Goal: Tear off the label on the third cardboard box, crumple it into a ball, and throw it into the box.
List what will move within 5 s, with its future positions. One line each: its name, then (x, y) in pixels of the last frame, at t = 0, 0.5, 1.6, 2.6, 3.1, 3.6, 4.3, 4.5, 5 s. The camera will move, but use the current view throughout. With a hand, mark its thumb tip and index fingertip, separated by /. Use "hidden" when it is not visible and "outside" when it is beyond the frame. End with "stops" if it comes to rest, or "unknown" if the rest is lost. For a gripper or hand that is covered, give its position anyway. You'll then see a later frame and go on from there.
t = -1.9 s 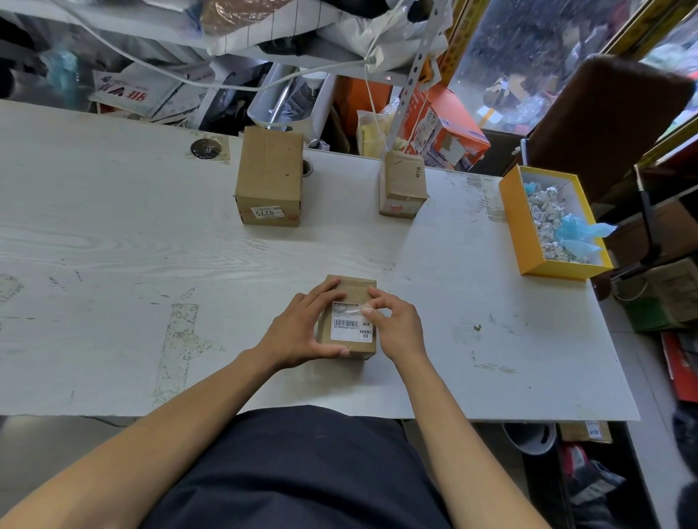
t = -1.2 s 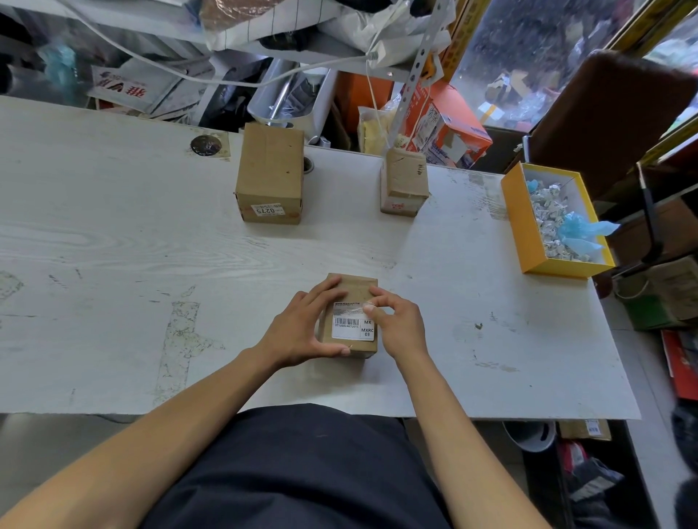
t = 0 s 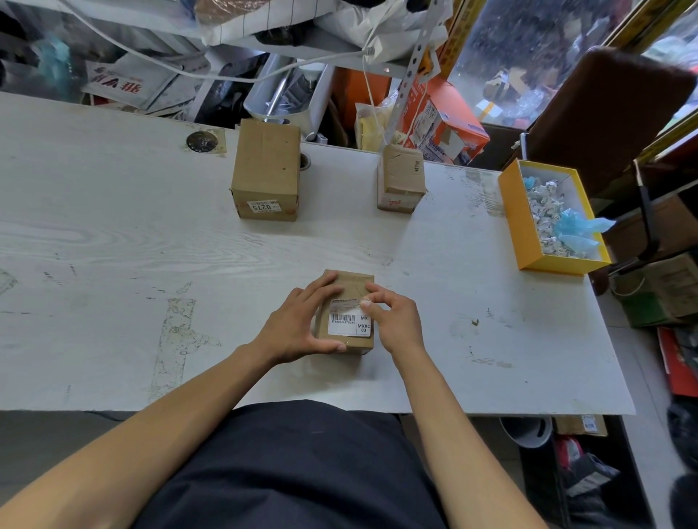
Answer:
white barcode label: (349, 319) (362, 316) (344, 231) (376, 222) (373, 237) (376, 237) (387, 246) (374, 247) (361, 237)
left hand: (346, 348)/(343, 284) (346, 349)/(342, 283) (335, 339)/(329, 263) (358, 302)/(342, 262) (363, 274)/(352, 269) (367, 305)/(351, 274) (351, 277)/(332, 277) (347, 262)/(330, 273) (360, 230)/(345, 232)
right hand: (363, 302)/(361, 308) (378, 305)/(373, 306) (324, 340)/(346, 246) (349, 291)/(375, 232) (361, 269)/(376, 234) (356, 307)/(376, 249) (355, 287)/(385, 250) (353, 278)/(376, 247) (373, 222)/(375, 226)

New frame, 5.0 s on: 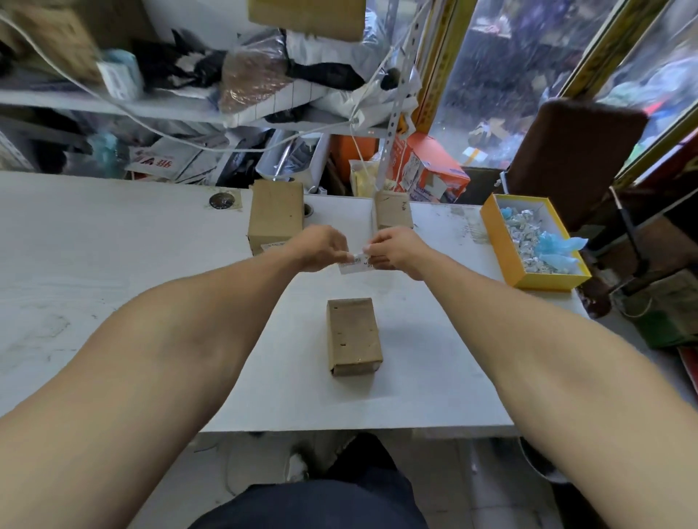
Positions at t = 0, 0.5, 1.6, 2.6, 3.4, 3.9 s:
white barcode label: (356, 263) (349, 258) (409, 258) (462, 256) (540, 218) (566, 205)
left hand: (354, 257)/(343, 261) (353, 252)/(352, 247) (414, 266)/(404, 256) (462, 258)/(457, 262) (545, 220)/(533, 219) (572, 205)/(557, 215)
right hand: (365, 250)/(367, 253) (358, 255)/(359, 249) (416, 252)/(412, 249) (465, 255)/(463, 258) (543, 214)/(544, 213) (568, 197)/(562, 206)

